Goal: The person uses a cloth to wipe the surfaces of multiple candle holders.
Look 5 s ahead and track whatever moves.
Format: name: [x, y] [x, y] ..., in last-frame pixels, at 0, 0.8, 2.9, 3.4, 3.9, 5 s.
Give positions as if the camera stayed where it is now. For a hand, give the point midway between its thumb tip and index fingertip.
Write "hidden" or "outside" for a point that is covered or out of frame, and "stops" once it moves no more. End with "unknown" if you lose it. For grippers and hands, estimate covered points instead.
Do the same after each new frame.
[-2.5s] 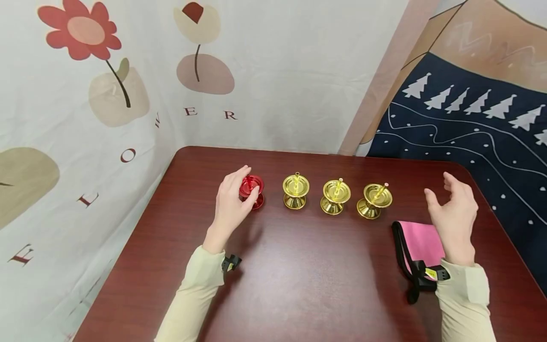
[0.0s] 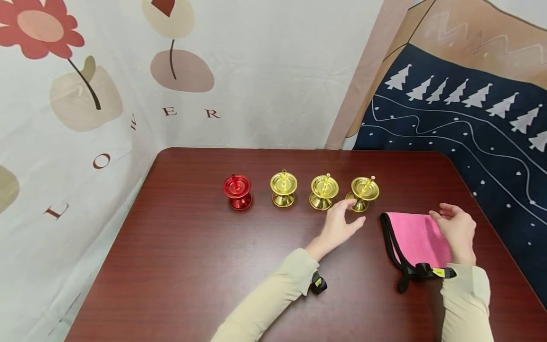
gold candle holder: [362, 193] [363, 193] [370, 204] [369, 208] [360, 210] [329, 206]
pink cloth with black trim: [415, 241] [415, 241] [419, 235] [416, 230] [409, 222] [363, 211]
left hand: [353, 210] [354, 200] [360, 212] [358, 217] [349, 220] [321, 215]
right hand: [431, 210] [433, 217] [432, 210] [434, 205] [432, 203] [350, 216]

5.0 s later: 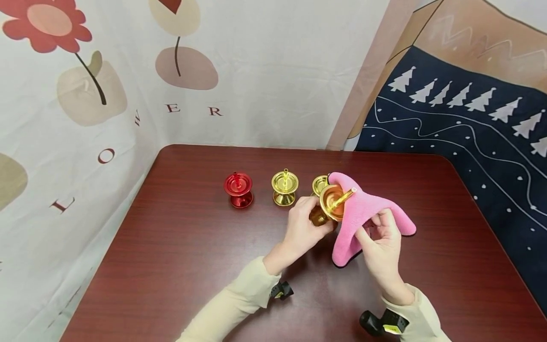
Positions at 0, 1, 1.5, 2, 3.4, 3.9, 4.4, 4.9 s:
gold candle holder: [330, 205] [328, 205] [322, 201] [319, 199] [313, 195] [310, 196] [307, 192] [313, 196]
pink cloth with black trim: [364, 211] [357, 202] [364, 199] [351, 205] [346, 199] [336, 202] [330, 201] [340, 202]
left hand: [322, 215] [315, 212] [309, 209] [309, 206] [304, 204] [302, 202] [301, 200] [303, 205]
right hand: [351, 215] [354, 198] [369, 193] [337, 200] [319, 208] [329, 206] [326, 208] [337, 196]

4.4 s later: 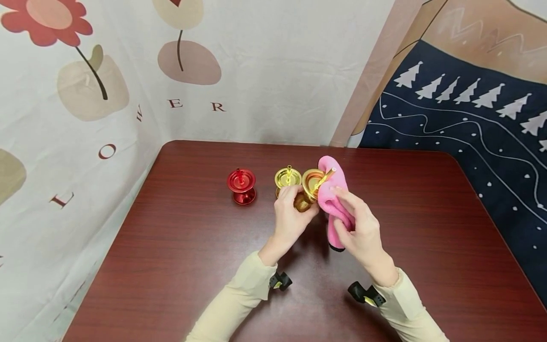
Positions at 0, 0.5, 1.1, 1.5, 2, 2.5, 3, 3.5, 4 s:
gold candle holder: [311, 189] [317, 194] [314, 193] [320, 191] [322, 192] [322, 193] [319, 192] [334, 208] [326, 196]
pink cloth with black trim: [335, 199] [345, 201] [343, 203] [357, 186] [354, 201] [351, 213] [344, 218] [359, 205] [356, 217]
left hand: [306, 198] [307, 202] [306, 200] [310, 197] [311, 199] [310, 200] [309, 200] [321, 218] [314, 208]
right hand: [331, 206] [343, 194] [337, 199] [346, 184] [340, 194] [340, 204] [338, 206] [351, 194] [350, 197]

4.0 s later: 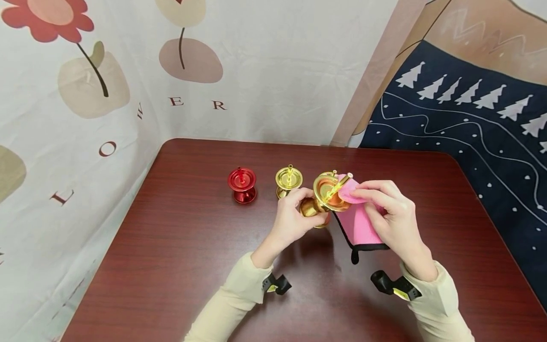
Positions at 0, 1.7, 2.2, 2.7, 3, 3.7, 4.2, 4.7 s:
gold candle holder: [327, 196] [335, 197] [338, 195] [338, 194] [342, 196] [331, 187] stops
pink cloth with black trim: [358, 217] hidden hidden [345, 231] [343, 228] [332, 232] stops

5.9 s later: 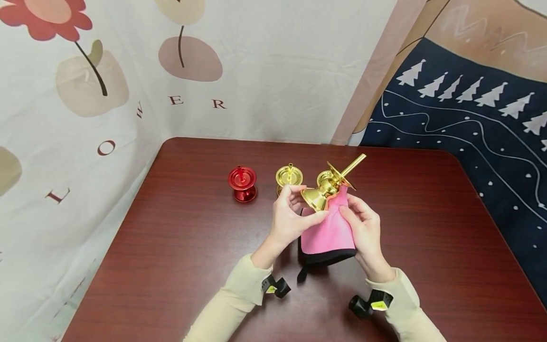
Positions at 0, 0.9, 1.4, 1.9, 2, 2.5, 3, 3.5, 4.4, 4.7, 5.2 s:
gold candle holder: [329, 187] [329, 188] [322, 180] [323, 180] [326, 182] [325, 182] [324, 184] [317, 187] [312, 181] [319, 179] [333, 177]
pink cloth with black trim: [328, 230] [331, 232] [333, 229] [329, 229] [328, 234] [332, 238] [339, 242] [338, 241] [351, 242] [354, 244] [366, 247]
left hand: [308, 201] [308, 201] [303, 196] [304, 196] [306, 197] [305, 196] [306, 197] [306, 199] [306, 189] [312, 186] [326, 183]
right hand: [333, 202] [332, 197] [331, 204] [329, 205] [329, 203] [328, 205] [329, 214] [326, 215] [351, 218] [356, 220] [371, 222]

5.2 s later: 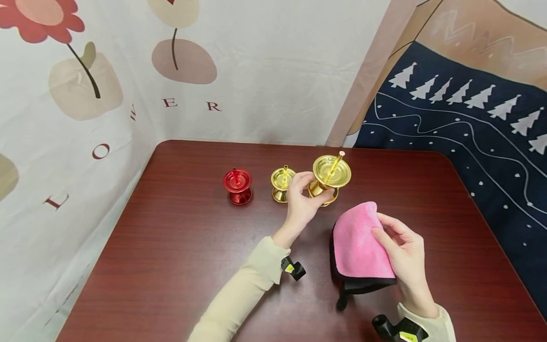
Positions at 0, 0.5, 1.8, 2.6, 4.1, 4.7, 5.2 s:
gold candle holder: [328, 178] [344, 173] [378, 173] [373, 185] [362, 192] stops
pink cloth with black trim: [361, 247] [366, 247] [382, 250] [384, 251] [382, 251] [379, 248] [375, 243]
left hand: [321, 184] [336, 181] [367, 180] [364, 193] [352, 199] [346, 200] [337, 204]
right hand: [366, 222] [373, 224] [394, 227] [395, 228] [392, 229] [389, 226] [384, 220]

